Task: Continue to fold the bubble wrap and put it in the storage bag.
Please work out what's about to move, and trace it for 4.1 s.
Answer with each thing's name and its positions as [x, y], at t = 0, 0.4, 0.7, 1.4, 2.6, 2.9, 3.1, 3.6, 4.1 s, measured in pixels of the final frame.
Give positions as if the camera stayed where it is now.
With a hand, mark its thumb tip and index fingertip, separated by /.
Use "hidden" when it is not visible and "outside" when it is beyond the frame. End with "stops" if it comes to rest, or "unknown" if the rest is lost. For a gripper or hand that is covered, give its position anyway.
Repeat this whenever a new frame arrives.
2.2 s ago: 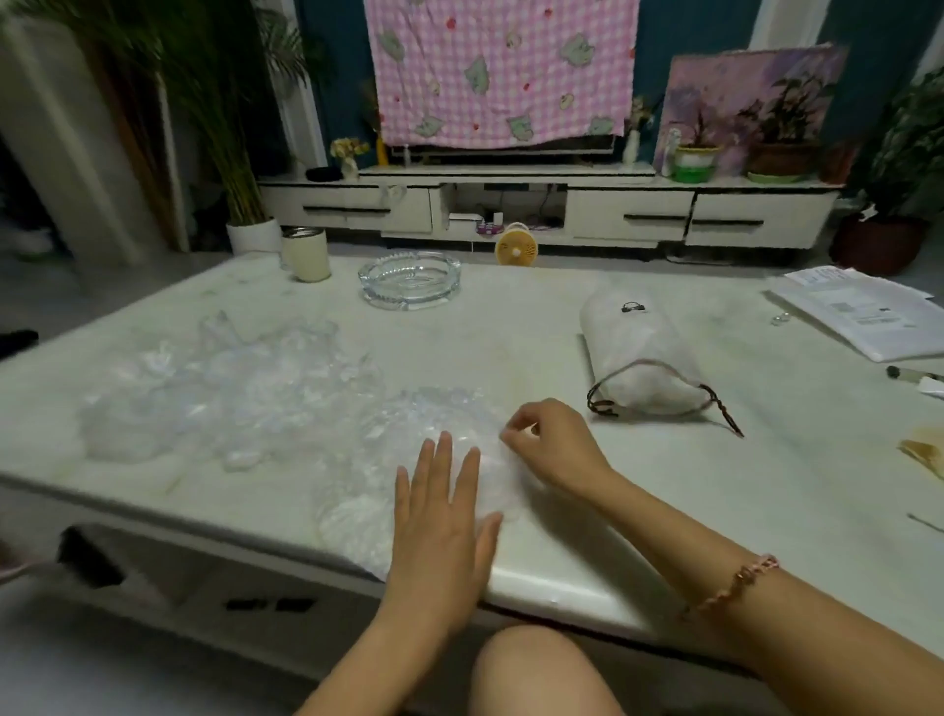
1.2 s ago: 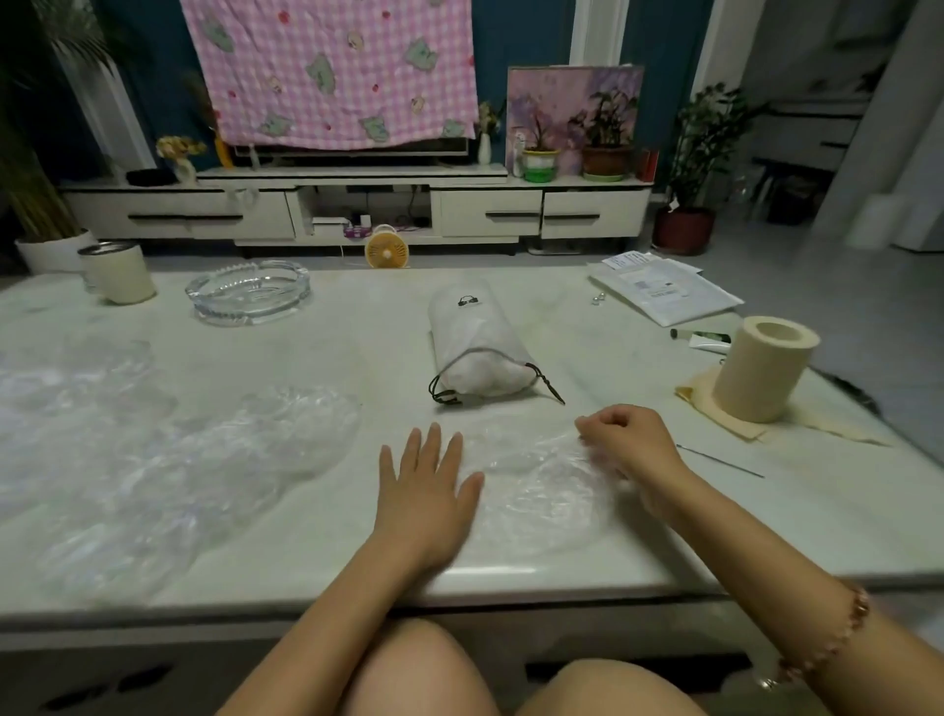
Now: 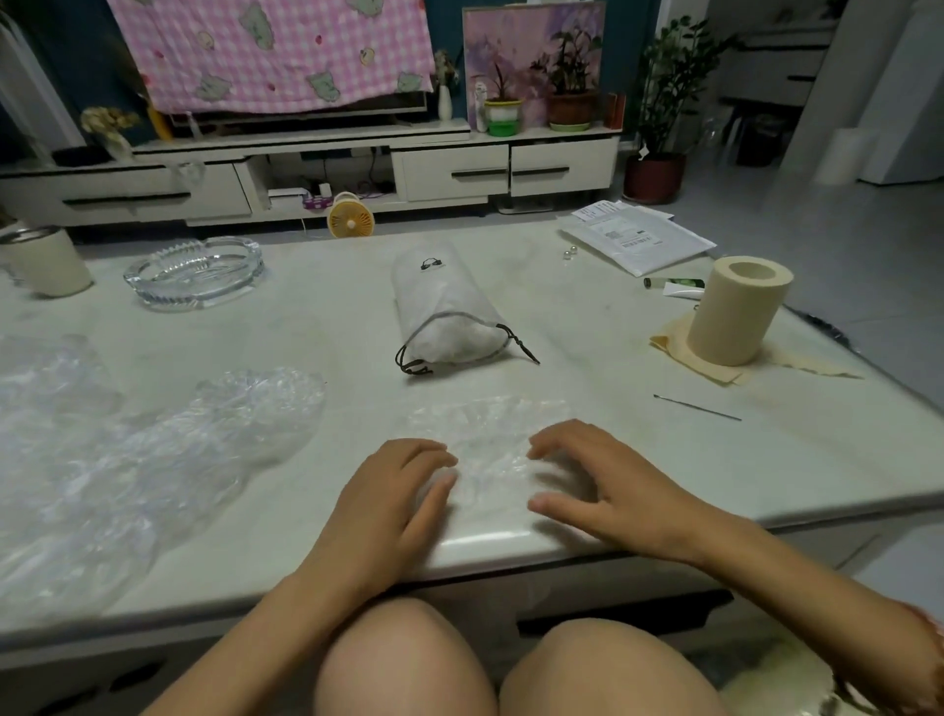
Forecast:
clear crinkled plastic wrap: [491, 458] [484, 436] [480, 433] [469, 440] [525, 479] [510, 464] [471, 462] [472, 410] [478, 395]
left hand: [454, 475]/[457, 460] [450, 474]/[446, 452] [414, 400]/[405, 449] [426, 392]/[399, 418] [467, 369]/[514, 397] [492, 417]/[509, 419] [468, 407]/[480, 410] [464, 378]/[479, 390] [465, 398]/[468, 386]
right hand: [526, 495]/[523, 458] [530, 416]/[537, 426] [523, 399]/[564, 426] [521, 372]/[528, 358] [541, 406]/[506, 420] [539, 392]/[490, 352] [510, 483]/[437, 436] [462, 429]/[476, 440] [471, 412]/[471, 382]

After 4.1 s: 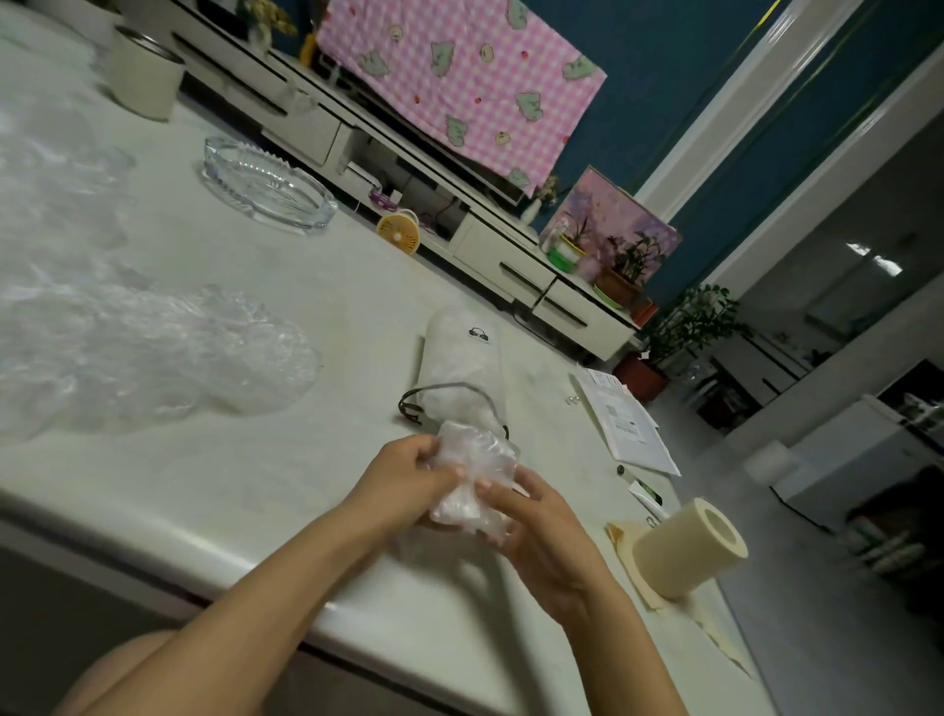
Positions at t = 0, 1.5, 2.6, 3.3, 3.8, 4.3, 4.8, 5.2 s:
clear crinkled plastic wrap: [472, 477] [474, 495] [463, 434] [448, 377] hidden hidden hidden hidden
clear crinkled plastic wrap: [248, 351] [248, 351] [248, 351] [248, 351] [248, 351] [362, 378] [482, 447] [458, 524]
white drawstring storage bag: [462, 372] [462, 372] [462, 372] [449, 344] [458, 352] stops
left hand: [458, 471]/[469, 463] [456, 470]/[474, 466] [418, 393]/[423, 376] [438, 390]/[443, 385] [359, 349]/[373, 318] [369, 352]/[369, 314] [455, 404]/[466, 413] [411, 450]/[397, 452]
right hand: [463, 491]/[470, 460] [477, 512]/[460, 501] [464, 434]/[470, 427] [462, 367]/[463, 356] [389, 368]/[387, 339] [410, 353]/[405, 355] [474, 442]/[505, 403] [523, 485]/[526, 499]

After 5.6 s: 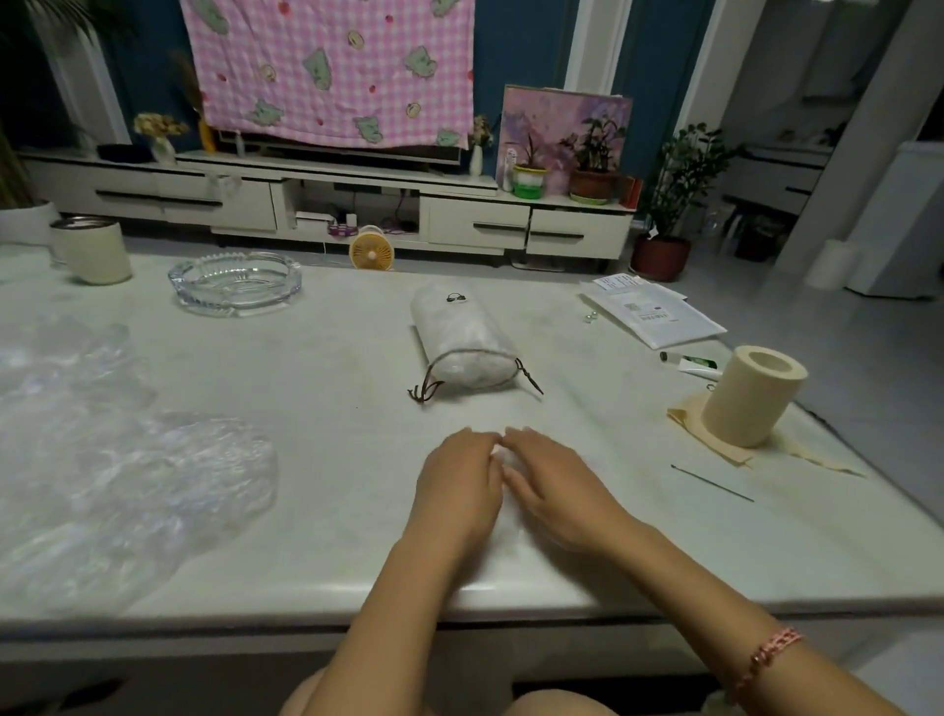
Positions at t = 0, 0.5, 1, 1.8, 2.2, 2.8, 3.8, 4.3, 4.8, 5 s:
clear crinkled plastic wrap: [504, 495] [532, 494] [591, 446] [539, 498] [559, 500] [547, 466] [572, 497] [580, 498] [573, 502] [557, 502]
left hand: [494, 438]/[498, 424] [506, 447]/[502, 431] [520, 433]/[533, 422] [533, 475]/[508, 431] [519, 445]/[527, 448] [492, 439]/[490, 465] [540, 432]/[505, 447] [539, 408]/[521, 424] [494, 401]/[526, 423] [529, 426]/[550, 435]
right hand: [503, 462]/[495, 430] [567, 518]/[567, 510] [623, 372]/[620, 386] [551, 488]/[552, 441] [574, 549]/[572, 515] [574, 431]/[585, 457] [536, 452]/[514, 408] [540, 441]/[557, 446] [547, 441]/[549, 438] [541, 440]/[545, 441]

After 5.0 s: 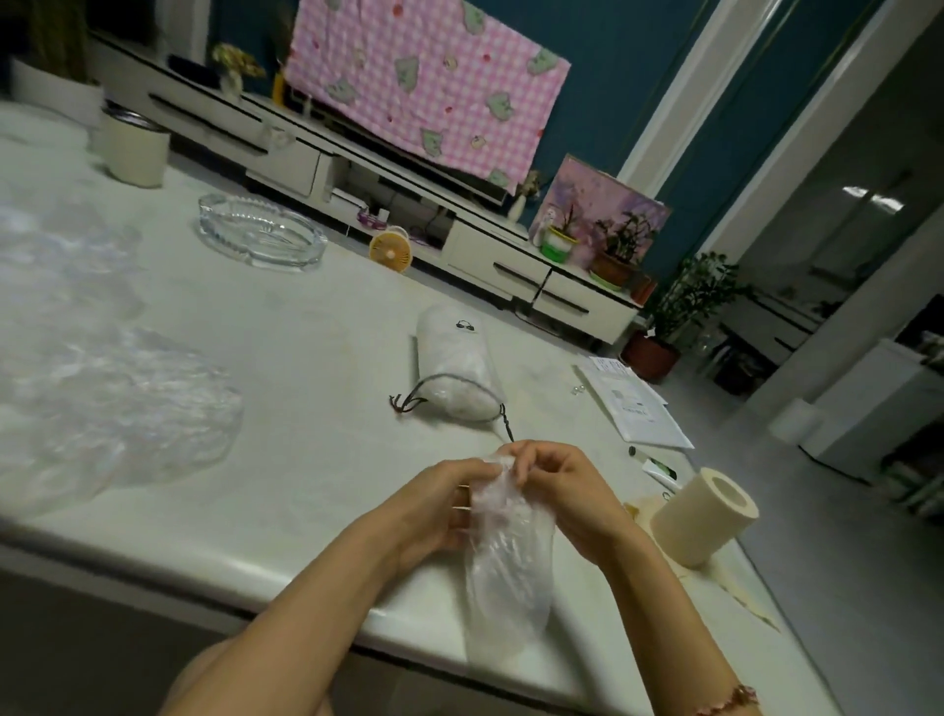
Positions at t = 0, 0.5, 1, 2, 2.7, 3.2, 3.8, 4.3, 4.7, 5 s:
clear crinkled plastic wrap: [509, 554] [450, 508] [475, 475] [480, 483] [480, 488] [477, 472] [477, 440] [462, 413] [484, 416] [484, 433]
white drawstring storage bag: [456, 365] [456, 365] [456, 365] [456, 365] [456, 365] [456, 365] [456, 365] [457, 359] [464, 374] [471, 378]
left hand: [502, 470]/[518, 485] [462, 455]/[465, 462] [485, 450]/[480, 456] [456, 466]/[478, 471] [469, 450]/[475, 435] [462, 441]/[460, 460] [455, 438]/[456, 424] [438, 380]/[449, 334] [461, 391]/[462, 391] [482, 408]/[468, 411]
right hand: [507, 487]/[515, 490] [457, 556]/[434, 504] [466, 493]/[472, 507] [483, 487]/[476, 470] [478, 501]/[483, 500] [472, 469]/[459, 463] [475, 449]/[489, 430] [460, 417]/[472, 405] [475, 415]/[487, 406] [503, 427]/[511, 406]

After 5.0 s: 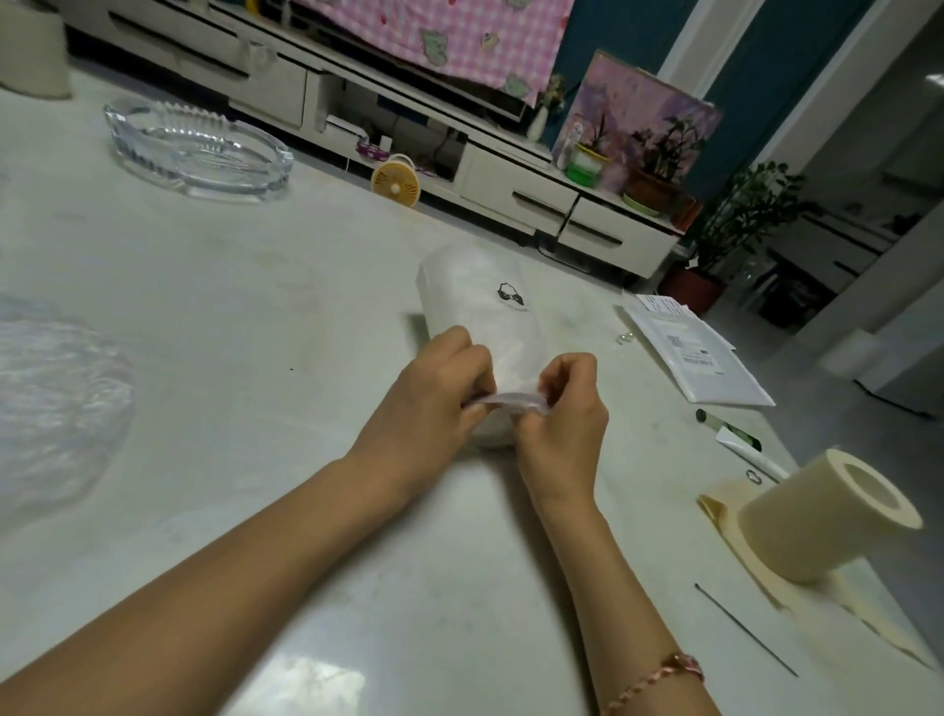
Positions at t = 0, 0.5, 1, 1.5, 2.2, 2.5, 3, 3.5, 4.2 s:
clear crinkled plastic wrap: [504, 419] [487, 404] hidden hidden hidden hidden hidden hidden hidden
large clear plastic wrap: [52, 406] [52, 406] [52, 406] [24, 408] [181, 403] [268, 322] [366, 478] [403, 548] [384, 572]
left hand: [500, 388]/[480, 392] [445, 381]/[459, 369] [452, 438]/[457, 423] outside outside outside [207, 274]/[187, 252] [385, 588]/[375, 499] outside/[352, 605]
right hand: [532, 408]/[543, 380] [500, 390]/[506, 360] [520, 426]/[538, 390] [186, 514]/[188, 430] [222, 421]/[222, 438] [332, 306]/[327, 311] [523, 509]/[504, 528] [418, 480]/[422, 428] [449, 487]/[445, 463]

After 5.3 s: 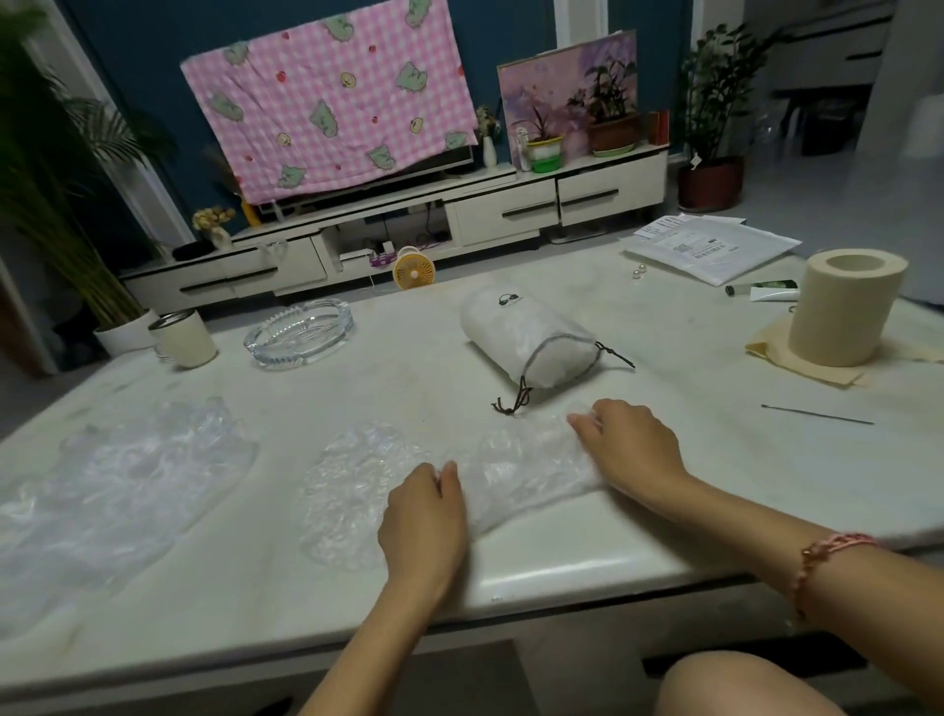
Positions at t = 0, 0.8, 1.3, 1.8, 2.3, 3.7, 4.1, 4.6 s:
large clear plastic wrap: [519, 469] [486, 450] [532, 487] [505, 515] [462, 489] [480, 462] [479, 474] [510, 521]
left hand: [441, 456]/[444, 501] [461, 421]/[434, 436] [425, 372]/[433, 376] [453, 432]/[471, 426] [461, 462]/[470, 466] [457, 457]/[462, 439] [433, 460]/[451, 476] [480, 502]/[488, 521]
right hand: [575, 406]/[601, 436] [505, 420]/[479, 343] [485, 419]/[493, 422] [501, 429]/[473, 432] [534, 415]/[481, 379] [478, 471]/[477, 436] [529, 444]/[516, 453] [525, 551]/[519, 537]

